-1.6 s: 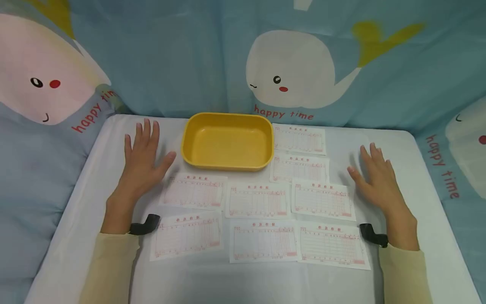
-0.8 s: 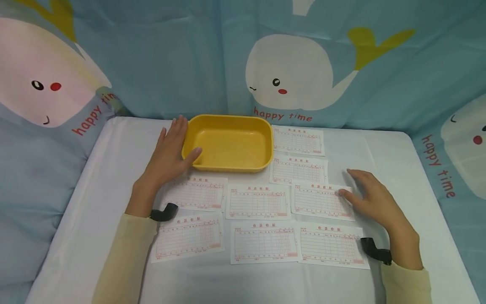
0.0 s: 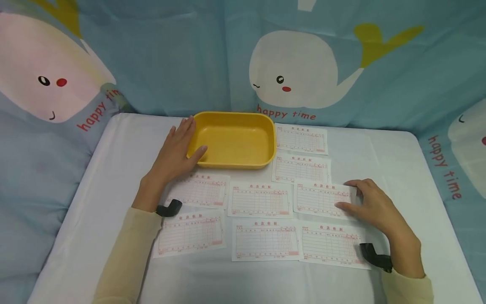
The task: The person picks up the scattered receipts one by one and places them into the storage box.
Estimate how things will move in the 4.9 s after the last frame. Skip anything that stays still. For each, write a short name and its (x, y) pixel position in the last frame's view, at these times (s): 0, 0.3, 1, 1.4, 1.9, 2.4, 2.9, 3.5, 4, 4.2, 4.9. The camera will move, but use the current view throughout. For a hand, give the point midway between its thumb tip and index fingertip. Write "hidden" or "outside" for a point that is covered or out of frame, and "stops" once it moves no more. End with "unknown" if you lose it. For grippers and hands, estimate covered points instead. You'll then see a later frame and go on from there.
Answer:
white receipt with red print: (324, 200) (325, 200) (325, 194) (323, 191) (319, 184) (306, 163) (292, 145) (267, 130) (247, 132) (241, 132) (236, 135)
right hand: (339, 197) (342, 199) (350, 200) (351, 193) (347, 188) (334, 169) (319, 149) (292, 129) (266, 124) (257, 123) (247, 123)

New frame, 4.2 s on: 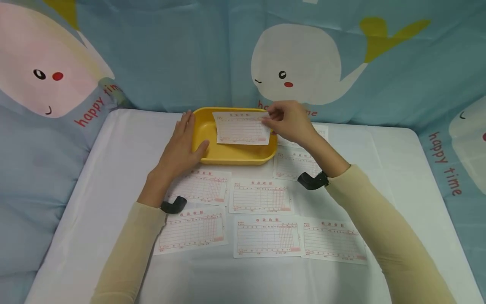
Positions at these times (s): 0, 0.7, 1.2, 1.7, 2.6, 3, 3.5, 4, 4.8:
white receipt with red print: (242, 128) (238, 131) (228, 147) stops
right hand: (260, 119) (249, 119) (252, 110) (275, 130) (327, 202) (339, 220) (353, 236) (356, 244) (362, 251)

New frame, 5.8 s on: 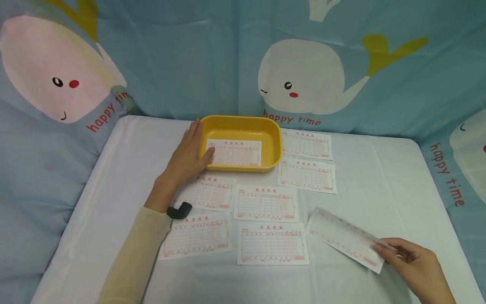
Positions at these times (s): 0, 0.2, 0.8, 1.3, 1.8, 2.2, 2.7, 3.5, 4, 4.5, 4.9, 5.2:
white receipt with red print: (345, 239) (344, 238) (334, 194) (299, 155) (258, 138) (242, 137) (236, 135) (234, 150) stops
right hand: (375, 246) (374, 243) (362, 202) (322, 160) (278, 138) (258, 131) (247, 127) (264, 118) (294, 138) (306, 158) (311, 165) (315, 169)

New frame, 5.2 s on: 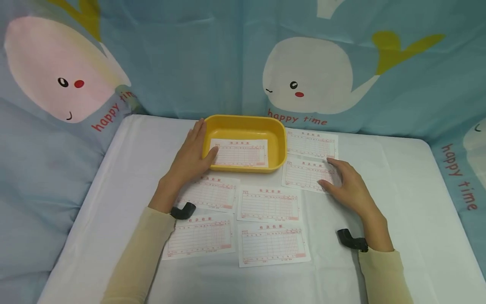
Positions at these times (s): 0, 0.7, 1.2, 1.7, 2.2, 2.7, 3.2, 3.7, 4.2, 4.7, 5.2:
white receipt with red print: (310, 175) (310, 174) (313, 175) (312, 179) (316, 179) (316, 165) (292, 143) (261, 140) (252, 138) (249, 136) (246, 145)
right hand: (321, 170) (328, 174) (330, 176) (329, 181) (338, 181) (340, 165) (315, 143) (279, 133) (264, 129) (260, 123) (260, 120)

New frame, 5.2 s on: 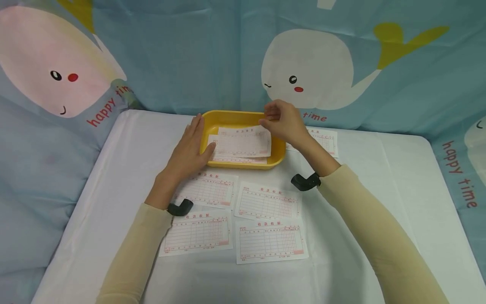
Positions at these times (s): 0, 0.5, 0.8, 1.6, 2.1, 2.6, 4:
right hand: (258, 116) (265, 118) (272, 129) (285, 197) (282, 227) (285, 234) (290, 249)

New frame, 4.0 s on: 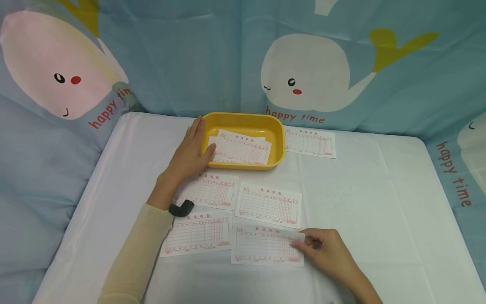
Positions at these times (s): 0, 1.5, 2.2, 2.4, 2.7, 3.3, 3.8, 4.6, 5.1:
white receipt with red print: (268, 245) (273, 163) (257, 138) (254, 136) (249, 138) (243, 150) stops
right hand: (289, 248) (298, 165) (279, 138) (275, 135) (266, 131) (263, 120) (275, 135) (281, 168) (282, 186)

